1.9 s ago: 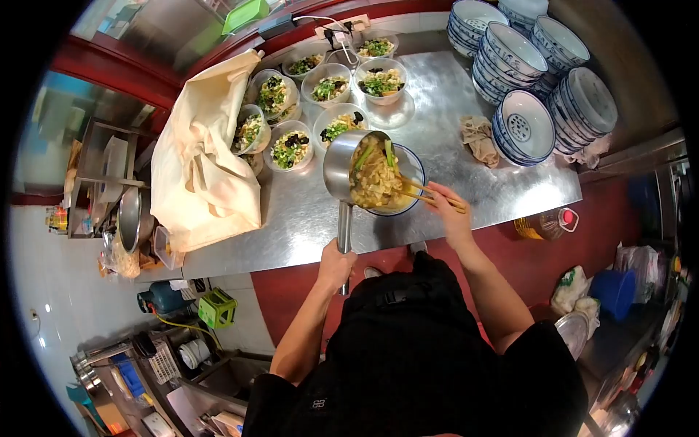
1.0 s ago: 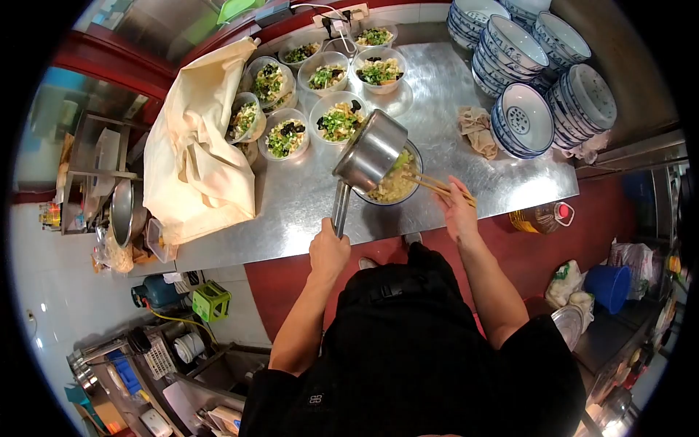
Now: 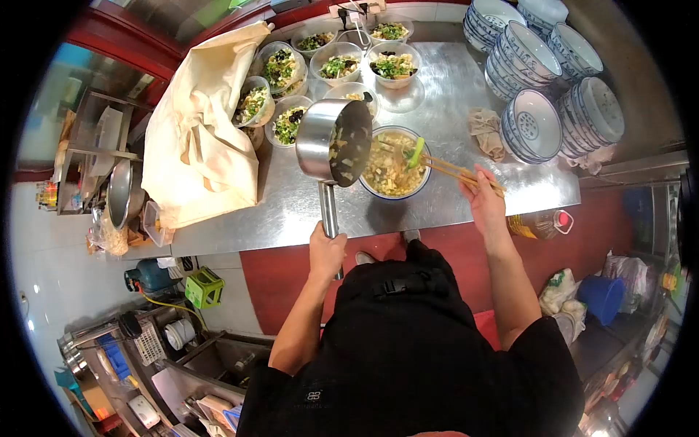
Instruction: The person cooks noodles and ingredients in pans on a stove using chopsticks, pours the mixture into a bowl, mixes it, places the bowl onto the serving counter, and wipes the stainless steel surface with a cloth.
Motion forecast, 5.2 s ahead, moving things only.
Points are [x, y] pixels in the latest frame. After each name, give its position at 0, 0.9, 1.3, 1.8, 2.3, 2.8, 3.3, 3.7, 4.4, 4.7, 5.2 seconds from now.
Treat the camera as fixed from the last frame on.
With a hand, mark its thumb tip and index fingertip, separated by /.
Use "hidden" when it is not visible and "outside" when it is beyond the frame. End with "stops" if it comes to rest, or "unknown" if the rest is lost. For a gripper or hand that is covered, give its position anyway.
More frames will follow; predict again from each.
steel saucepan with long handle: [333, 143] [318, 151] [319, 155] [326, 153] [346, 155] [356, 156] [359, 162] [366, 164] [350, 157] [349, 154] [355, 144]
pair of wooden chopsticks: [454, 172] [445, 171] [447, 155] [467, 182] [428, 167] [424, 148] [430, 144] [415, 169] [433, 175] [425, 179] [421, 195]
left hand: [342, 235]/[337, 234] [338, 243]/[332, 238] [340, 247]/[334, 243] [344, 245]/[339, 240] [357, 256]/[355, 250] [359, 261]/[356, 253] [354, 265]/[352, 257] [352, 264]/[349, 259] [349, 255]/[345, 249] [350, 254]/[345, 248] [343, 244]/[337, 243]
right hand: [483, 174]/[475, 166] [460, 168]/[454, 160] [462, 149]/[456, 141] [481, 176]/[472, 171] [445, 166]/[437, 153] [455, 149]/[445, 142] [450, 144]/[438, 138] [450, 153]/[437, 148] [462, 176]/[452, 166] [459, 179]/[449, 171] [441, 194]/[430, 186]

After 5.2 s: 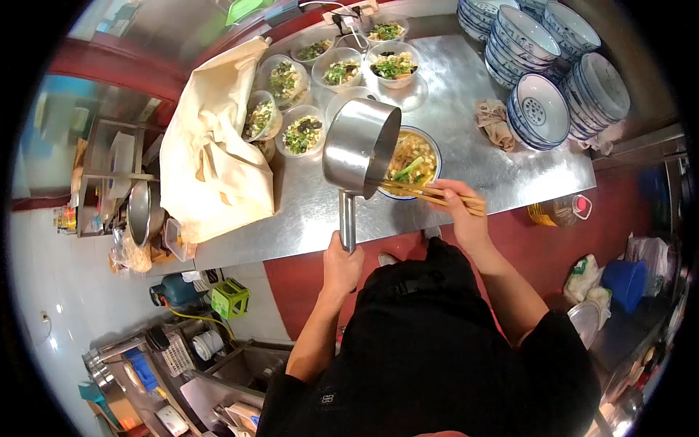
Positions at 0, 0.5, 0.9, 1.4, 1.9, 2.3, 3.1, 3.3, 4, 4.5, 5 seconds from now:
steel saucepan with long handle: [360, 149] [366, 146] [357, 146] [363, 147] [348, 150] [346, 159] [298, 218] [297, 217] [295, 213] stops
pair of wooden chopsticks: [428, 193] [447, 179] [445, 178] [436, 174] [445, 179] [438, 176] [446, 163] [435, 160] [455, 155] [461, 169] [429, 178]
left hand: [357, 248]/[351, 247] [353, 241]/[345, 239] [351, 242]/[343, 240] [351, 242]/[343, 239] [346, 243]/[340, 242] [346, 250]/[340, 249] [333, 274]/[334, 271] [332, 273]/[333, 269] [331, 266]/[332, 264] stops
right hand: [448, 190]/[437, 184] [468, 184]/[457, 174] [476, 182]/[465, 173] [457, 177]/[447, 169] [475, 177]/[465, 168] [469, 177]/[459, 167] [470, 161]/[465, 154] [467, 161]/[461, 155] [485, 152]/[476, 147] [497, 158]/[488, 157] [442, 165]/[435, 161]

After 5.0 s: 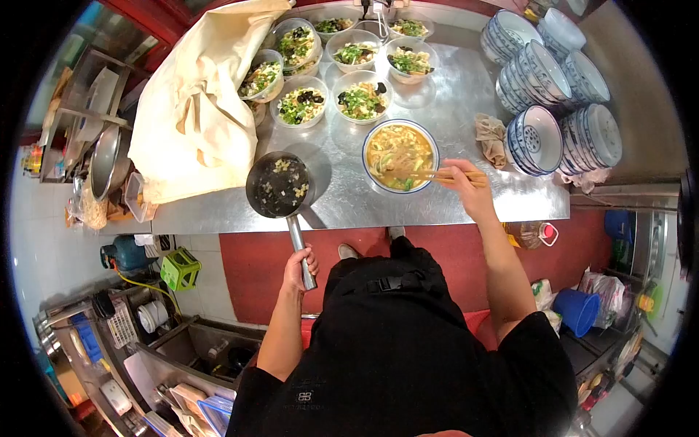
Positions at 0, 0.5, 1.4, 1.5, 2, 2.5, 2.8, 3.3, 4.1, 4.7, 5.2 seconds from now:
steel saucepan with long handle: [277, 185] [278, 183] [278, 183] [279, 183] [279, 182] [278, 181] [282, 171] [254, 197] [277, 171] [280, 182] [282, 176]
pair of wooden chopsticks: [437, 176] [450, 168] [472, 160] [477, 164] [478, 171] [441, 163] [320, 229] [280, 277] [306, 247] [318, 239] [321, 230]
blue-rimmed ceramic noodle bowl: [401, 156] [401, 156] [401, 156] [401, 156] [401, 156] [401, 156] [401, 156] [401, 156] [443, 85] outside outside
left hand: [307, 248]/[309, 246] [308, 248]/[310, 245] [307, 246]/[309, 244] [307, 246]/[309, 244] [307, 246]/[309, 243] [309, 248]/[311, 245] [307, 252]/[312, 253] [276, 266]/[287, 270] [301, 237]/[318, 246] [315, 229]/[329, 232] [317, 222]/[332, 223]
right hand: [453, 167]/[445, 161] [478, 162]/[470, 155] [493, 163]/[486, 155] [505, 165]/[499, 156] [508, 171]/[501, 164] [491, 167]/[480, 156] [351, 209]/[341, 209] [419, 193]/[418, 190] [471, 109]/[463, 102] outside outside

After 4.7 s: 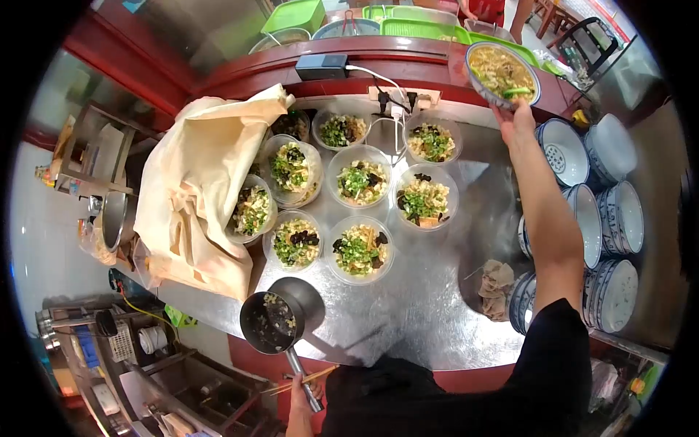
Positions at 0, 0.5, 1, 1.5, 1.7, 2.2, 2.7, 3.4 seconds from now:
steel saucepan with long handle: [270, 322] [272, 318] [271, 321] [274, 325] [275, 325] [281, 327] [278, 325] [271, 350]
pair of wooden chopsticks: [299, 381] [302, 377] [299, 378] [302, 379] [303, 381] [308, 383] [308, 383] [308, 398]
blue-rimmed ceramic noodle bowl: [502, 75] [497, 61] hidden hidden hidden hidden hidden hidden
crumpled beige wiping cloth: [496, 290] [496, 290] [493, 298] [430, 296] [360, 332] [426, 252] [475, 187] [396, 310]
left hand: [298, 372]/[310, 376] [300, 369]/[313, 371] [295, 371]/[308, 373] [299, 373]/[311, 376] [300, 374]/[311, 379] [306, 376]/[318, 379] [305, 375]/[318, 377] [303, 392]/[316, 399]
right hand: [514, 96]/[508, 92] [505, 98]/[504, 100] [471, 294]/[485, 274] [407, 306]/[406, 294] [352, 347]/[345, 341] [400, 256]/[403, 239] [457, 182]/[463, 165] [383, 328]/[386, 311]

